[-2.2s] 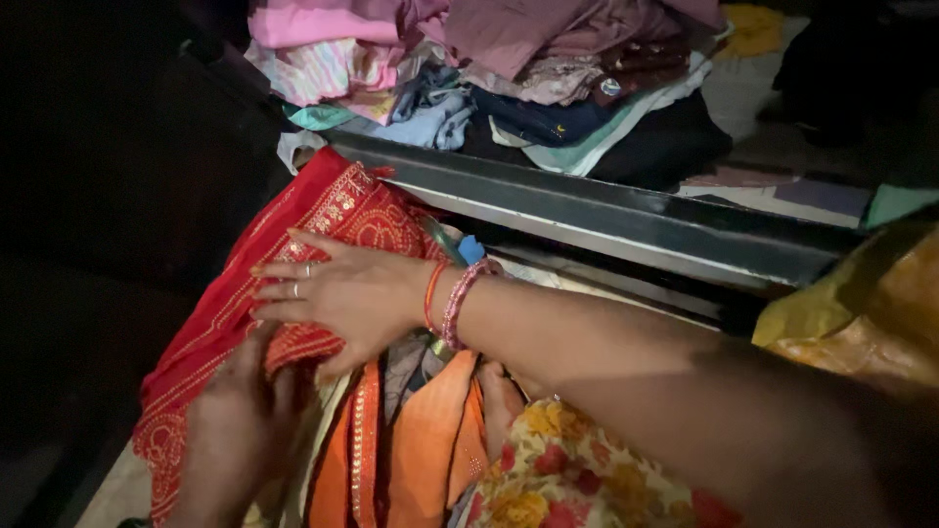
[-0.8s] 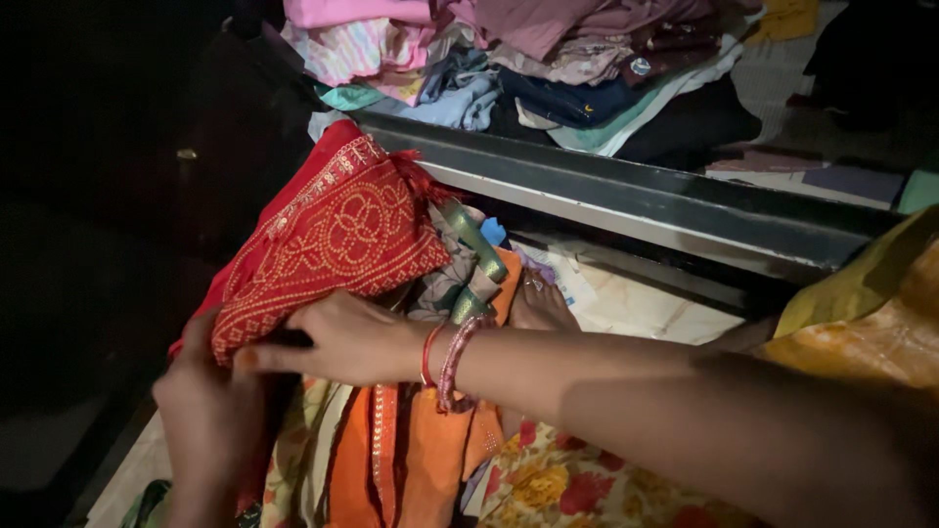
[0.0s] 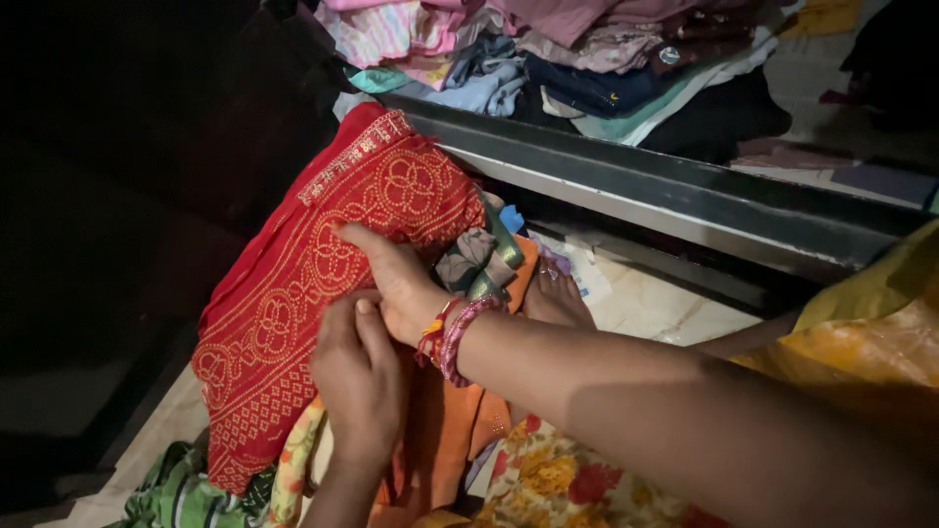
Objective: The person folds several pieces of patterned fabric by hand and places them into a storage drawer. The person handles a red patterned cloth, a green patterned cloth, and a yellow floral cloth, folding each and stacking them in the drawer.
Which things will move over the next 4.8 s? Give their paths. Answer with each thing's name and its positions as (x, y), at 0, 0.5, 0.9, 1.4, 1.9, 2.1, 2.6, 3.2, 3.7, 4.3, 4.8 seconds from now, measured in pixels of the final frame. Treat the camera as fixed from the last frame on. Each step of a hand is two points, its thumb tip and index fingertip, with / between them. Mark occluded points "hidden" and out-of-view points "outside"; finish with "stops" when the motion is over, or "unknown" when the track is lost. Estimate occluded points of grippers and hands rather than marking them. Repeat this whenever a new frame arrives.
red patterned cloth: (308, 279) (299, 273) (301, 263) (306, 262) (287, 249) (293, 237) (286, 223) (342, 219) (280, 200) outside outside
left hand: (365, 307)/(377, 302) (380, 288)/(378, 285) (359, 299)/(350, 300) (368, 320)/(365, 331) (383, 327)/(379, 330) (372, 337)/(371, 334) (370, 322)/(367, 324) (227, 327)/(266, 284) (208, 296)/(232, 259) outside/(6, 13) outside
right hand: (343, 225)/(330, 234) (344, 207)/(341, 204) (357, 196)/(342, 188) (365, 196)/(358, 189) (342, 193)/(331, 189) (345, 125)/(309, 145) (362, 94)/(340, 103) (421, 122)/(407, 124) (360, 82)/(339, 84) outside outside

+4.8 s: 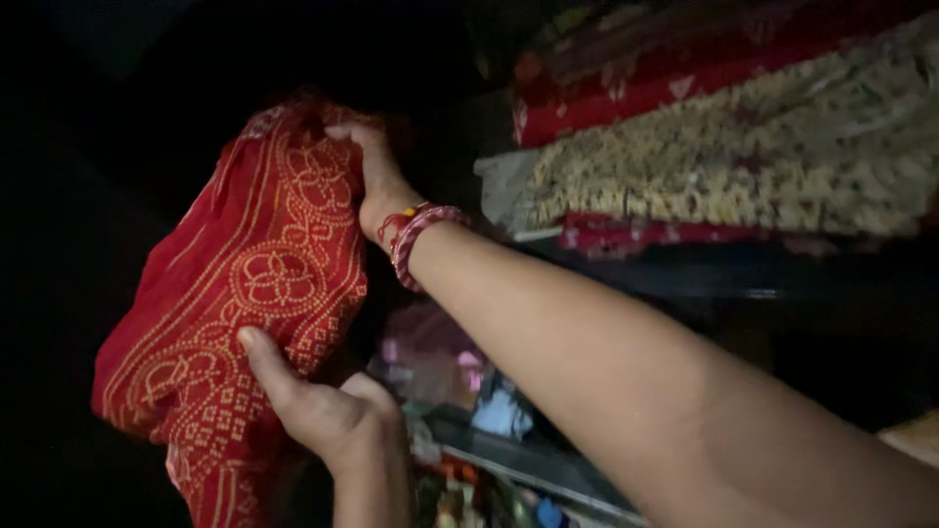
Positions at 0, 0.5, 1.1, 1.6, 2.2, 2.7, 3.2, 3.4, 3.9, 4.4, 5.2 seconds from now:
red patterned cloth: (249, 286) (322, 217) (353, 229) (371, 218) (364, 215) (363, 197) (375, 195) (370, 192) (406, 166) (377, 183) (394, 174)
left hand: (240, 337)/(259, 303) (339, 213)/(352, 204) (392, 226)/(411, 216) (427, 269)/(379, 240) (426, 253)/(414, 227) (424, 217)/(418, 211) (399, 225)/(383, 204) (405, 211)/(391, 192) (427, 184)/(410, 170) (403, 228)/(379, 200) (396, 205)/(391, 189)
right hand: (334, 130)/(325, 146) (395, 67)/(388, 78) (405, 116)/(408, 125) (379, 186)/(396, 160) (395, 194)/(413, 185) (385, 179)/(393, 174) (389, 215)/(395, 207) (397, 197)/(404, 189) (408, 175)/(420, 169) (363, 206)/(375, 199) (394, 208)/(398, 182)

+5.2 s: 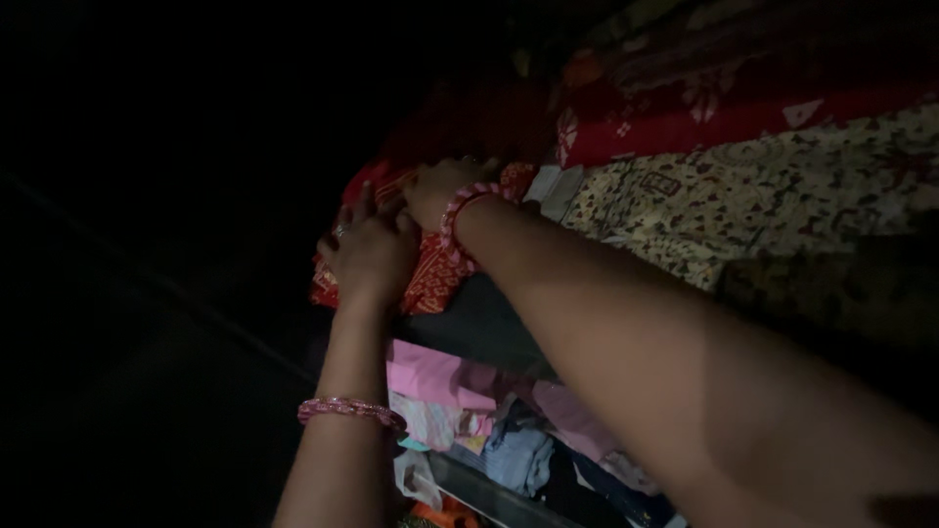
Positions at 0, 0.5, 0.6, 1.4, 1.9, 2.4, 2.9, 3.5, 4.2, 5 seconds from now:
red patterned cloth: (403, 183) (397, 190) (399, 189) (419, 236) (410, 265) hidden hidden hidden hidden hidden
left hand: (403, 219)/(399, 198) (407, 256)/(397, 218) (409, 265)/(396, 227) (429, 333)/(393, 282) (444, 419)/(391, 360) outside outside outside outside outside
right hand: (401, 222)/(408, 190) (424, 250)/(424, 224) (430, 267)/(417, 229) (427, 336)/(407, 272) (430, 422)/(399, 359) outside outside outside outside outside

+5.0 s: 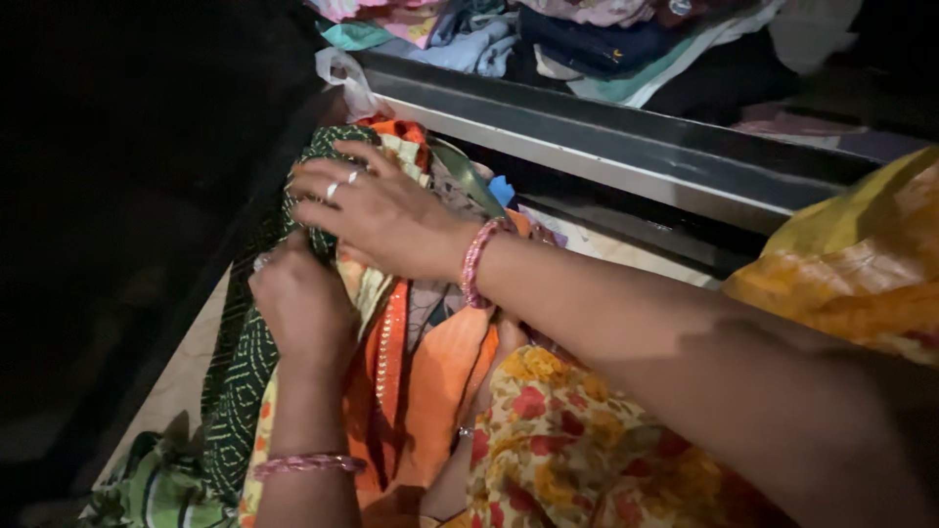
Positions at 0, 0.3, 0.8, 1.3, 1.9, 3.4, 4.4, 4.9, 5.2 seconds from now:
dark green diamond-patterned cloth: (264, 308) (252, 320) (280, 289) (317, 278) (342, 256) (334, 265) (325, 245) (328, 257) (314, 254)
left hand: (315, 257)/(312, 238) (331, 276)/(293, 233) (290, 323)/(255, 268) (353, 274)/(331, 216) (349, 240)/(341, 228) (325, 224)/(277, 212) (301, 219)/(276, 235) (292, 225)/(268, 234) (264, 211)/(255, 229)
right hand: (346, 249)/(311, 222) (336, 235)/(306, 227) (342, 202)/(324, 208) (441, 168)/(376, 163) (361, 181)/(321, 164) (356, 260)/(346, 229) (312, 213)/(302, 174) (307, 194)/(312, 168) (287, 176)/(305, 161)

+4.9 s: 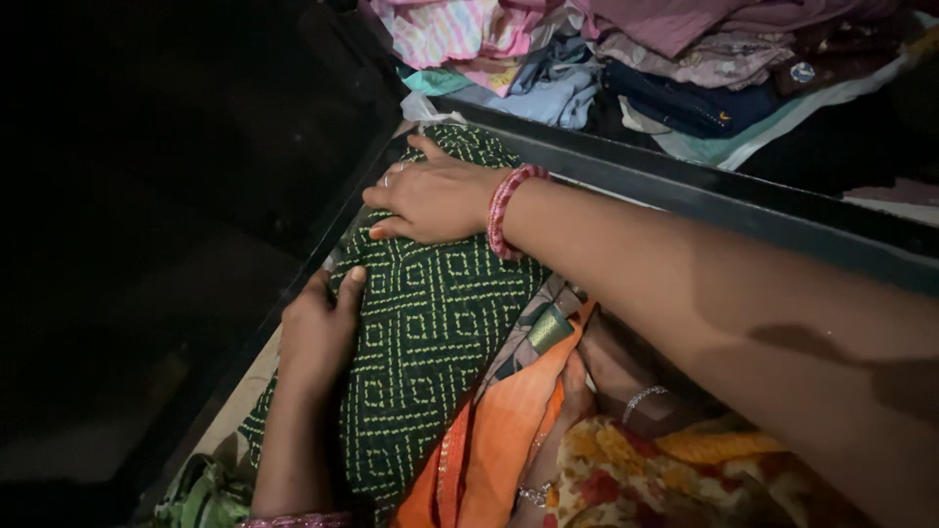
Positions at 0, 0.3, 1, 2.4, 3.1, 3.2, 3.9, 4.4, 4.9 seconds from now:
dark green diamond-patterned cloth: (411, 323) (401, 321) (412, 325) (397, 343) (387, 355) (390, 334) (402, 352) (381, 344) (377, 332)
left hand: (356, 266)/(329, 271) (332, 253)/(319, 266) (338, 284)/(323, 290) (291, 334)/(285, 360) (254, 363)/(238, 383) (255, 374)/(227, 390) (285, 364)/(308, 366) (269, 366)/(268, 384) (250, 363)/(259, 397)
right hand: (374, 237)/(378, 210) (357, 219)/(372, 202) (379, 236)/(389, 205) (340, 301)/(336, 250) (315, 319)/(299, 275) (299, 352)/(283, 302) (305, 352)/(318, 303) (361, 288)/(343, 235) (349, 226)/(363, 194)

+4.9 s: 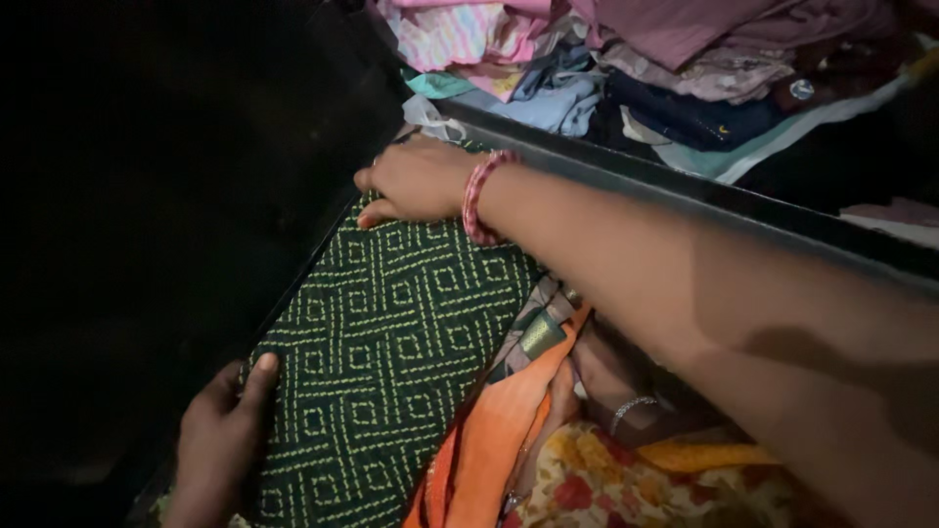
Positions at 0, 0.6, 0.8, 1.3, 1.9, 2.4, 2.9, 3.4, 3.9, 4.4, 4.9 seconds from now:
dark green diamond-patterned cloth: (389, 330) (396, 326) (402, 320) (403, 330) (416, 323) (412, 320) (404, 309) (412, 309) (407, 313) (411, 324) (397, 335)
left hand: (266, 357)/(272, 390) (381, 242)/(351, 248) (364, 213)/(357, 232) (379, 210)/(366, 213) (398, 182)/(379, 180) (380, 182)/(373, 177) (366, 161)/(354, 174) (404, 177)/(384, 167) (403, 202)/(394, 183) (387, 244)/(378, 221) (362, 288)/(337, 266)
right hand: (365, 227)/(379, 196) (371, 229)/(386, 184) (381, 221)/(391, 176) (395, 197)/(412, 164) (398, 168)/(408, 142) (369, 183)/(374, 137) (394, 195)/(439, 182) (425, 174)/(441, 160) (419, 170)/(425, 137) (374, 243)/(381, 212) (393, 243)/(389, 198)

